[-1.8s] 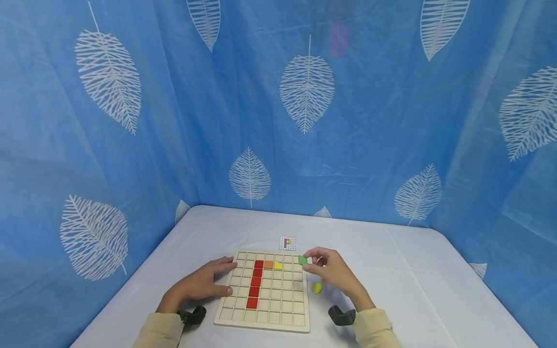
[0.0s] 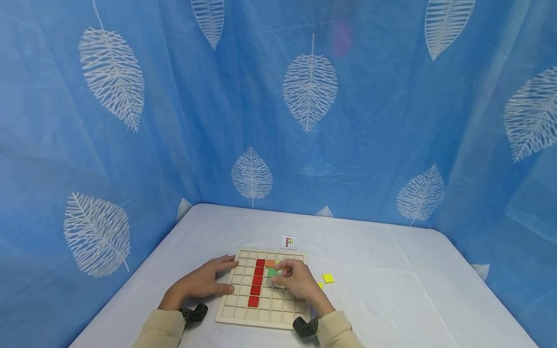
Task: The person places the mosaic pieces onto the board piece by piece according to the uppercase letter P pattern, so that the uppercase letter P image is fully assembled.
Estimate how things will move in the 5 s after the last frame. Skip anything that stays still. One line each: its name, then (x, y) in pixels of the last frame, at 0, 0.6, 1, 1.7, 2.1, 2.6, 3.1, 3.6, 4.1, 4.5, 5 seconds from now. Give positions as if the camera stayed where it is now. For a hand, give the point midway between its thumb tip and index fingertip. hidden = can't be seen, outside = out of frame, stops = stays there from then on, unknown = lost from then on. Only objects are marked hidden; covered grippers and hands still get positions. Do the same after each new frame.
right hand: (273, 277) (270, 283) (269, 284) (268, 285) (269, 285) (269, 285) (275, 274) (294, 262) (315, 264) (320, 276) (320, 285)

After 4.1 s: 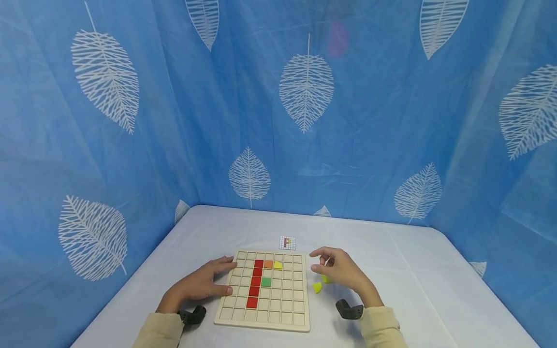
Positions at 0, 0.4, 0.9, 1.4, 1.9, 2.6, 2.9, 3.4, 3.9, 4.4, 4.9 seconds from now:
right hand: (312, 264) (318, 276) (318, 285) stops

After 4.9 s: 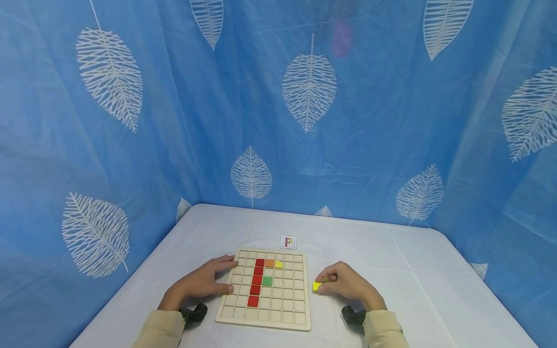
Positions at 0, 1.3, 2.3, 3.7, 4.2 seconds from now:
yellow quarter-circle tile: (316, 286) (302, 265) (281, 265) (278, 280) (278, 281)
right hand: (319, 289) (304, 267) (282, 268) (279, 283) (278, 283)

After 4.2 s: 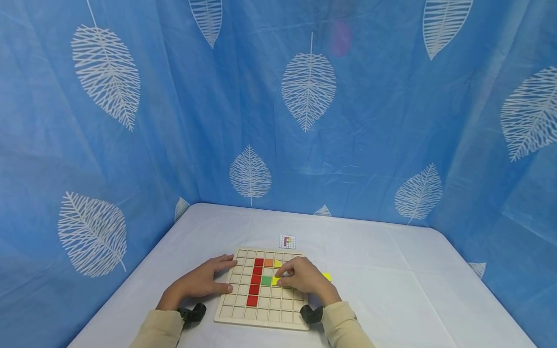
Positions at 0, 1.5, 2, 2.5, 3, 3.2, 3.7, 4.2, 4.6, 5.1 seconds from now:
right hand: (277, 283) (288, 262) (304, 255) (319, 256) (325, 268) (326, 272) (327, 280) stops

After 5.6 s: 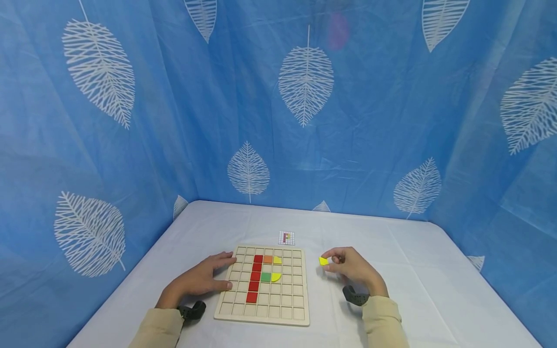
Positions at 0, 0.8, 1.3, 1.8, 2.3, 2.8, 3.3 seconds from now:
yellow square tile: (324, 261) (302, 247) (293, 247) (280, 255) (278, 262) (277, 266) (277, 268)
right hand: (325, 265) (302, 251) (292, 249) (280, 257) (279, 265) (277, 269) (277, 270)

